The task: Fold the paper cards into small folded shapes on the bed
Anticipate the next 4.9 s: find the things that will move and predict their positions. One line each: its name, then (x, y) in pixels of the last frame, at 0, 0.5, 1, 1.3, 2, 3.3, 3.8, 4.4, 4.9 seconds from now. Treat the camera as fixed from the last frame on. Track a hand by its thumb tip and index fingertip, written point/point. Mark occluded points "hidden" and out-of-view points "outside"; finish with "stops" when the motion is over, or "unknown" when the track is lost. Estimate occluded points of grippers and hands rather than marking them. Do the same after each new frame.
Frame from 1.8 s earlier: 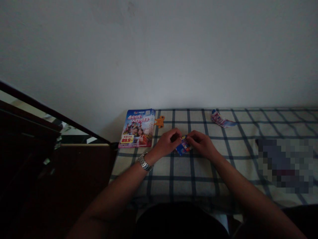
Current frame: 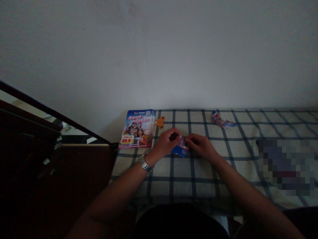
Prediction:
folded colorful printed paper: (181, 147) (181, 146) (182, 146) (183, 148) (184, 146) (181, 145) (181, 145) (184, 142) (184, 140)
right hand: (186, 141)/(185, 143) (187, 138)/(186, 142) (187, 137)/(188, 144) (186, 140)/(187, 145) (187, 139)/(186, 141) (186, 141)/(185, 143) (186, 142)/(185, 145) (186, 141)/(185, 140) (188, 137)/(186, 135)

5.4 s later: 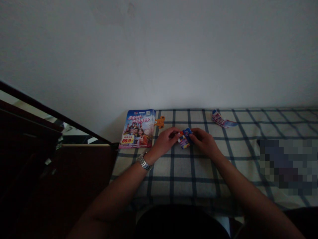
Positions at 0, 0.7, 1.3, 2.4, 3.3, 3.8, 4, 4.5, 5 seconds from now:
left hand: (181, 135)/(182, 134) (184, 143)/(185, 136) (181, 143)/(187, 138) (182, 144)/(187, 137) (184, 143)/(187, 140) (184, 144)/(185, 140) (182, 144)/(183, 141) (181, 140)/(180, 140) (180, 138)/(179, 136)
right hand: (190, 135)/(188, 132) (192, 135)/(191, 134) (191, 136)/(190, 134) (191, 137)/(190, 137) (191, 140)/(188, 137) (189, 141)/(185, 140) (189, 142)/(186, 140) (190, 139)/(187, 138) (189, 135)/(188, 133)

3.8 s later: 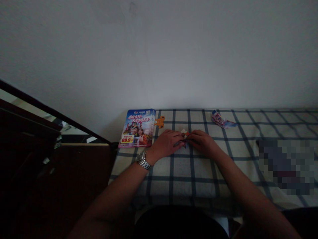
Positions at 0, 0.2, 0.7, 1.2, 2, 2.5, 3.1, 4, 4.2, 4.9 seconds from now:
left hand: (184, 144)/(185, 140) (182, 144)/(183, 141) (181, 140)/(180, 140) (180, 138)/(179, 137) (180, 135)/(178, 135) (181, 136)/(179, 136) (180, 136)/(181, 135) (181, 133)/(180, 130) (180, 132)/(179, 132) (180, 131)/(177, 132)
right hand: (189, 142)/(185, 141) (189, 142)/(185, 141) (190, 139)/(187, 138) (188, 135)/(188, 133) (187, 134)/(185, 134) (186, 136)/(185, 129) (186, 137)/(187, 135) (190, 133)/(190, 135) stops

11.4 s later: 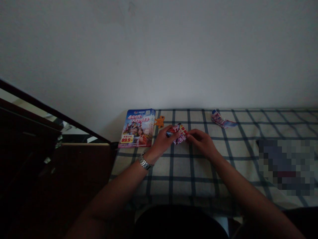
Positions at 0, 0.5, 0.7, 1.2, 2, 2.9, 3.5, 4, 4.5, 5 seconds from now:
folded colorful printed paper: (179, 133) (183, 143) (183, 144) (185, 140) (183, 140) (183, 137) (184, 137) (184, 137) (186, 138) (186, 139)
left hand: (181, 133)/(178, 132) (183, 136)/(183, 131) (183, 137)/(182, 136) (181, 134)/(178, 134) stops
right hand: (186, 136)/(186, 136) (188, 138)/(190, 141) (189, 139)/(190, 141) (189, 135)/(189, 136) (186, 137)/(187, 136) (189, 134)/(188, 134) (191, 133)/(189, 134) (192, 132)/(190, 135) (191, 132)/(191, 133) (188, 135)/(190, 138)

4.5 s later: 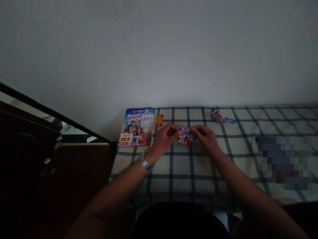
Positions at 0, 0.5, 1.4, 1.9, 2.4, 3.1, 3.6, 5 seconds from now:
right hand: (191, 130)/(191, 131) (188, 133)/(190, 136) (191, 130)/(192, 134) (186, 136)/(185, 136) (186, 137)/(188, 139) (187, 134)/(188, 134) (188, 135)/(190, 138) (185, 138)/(184, 137)

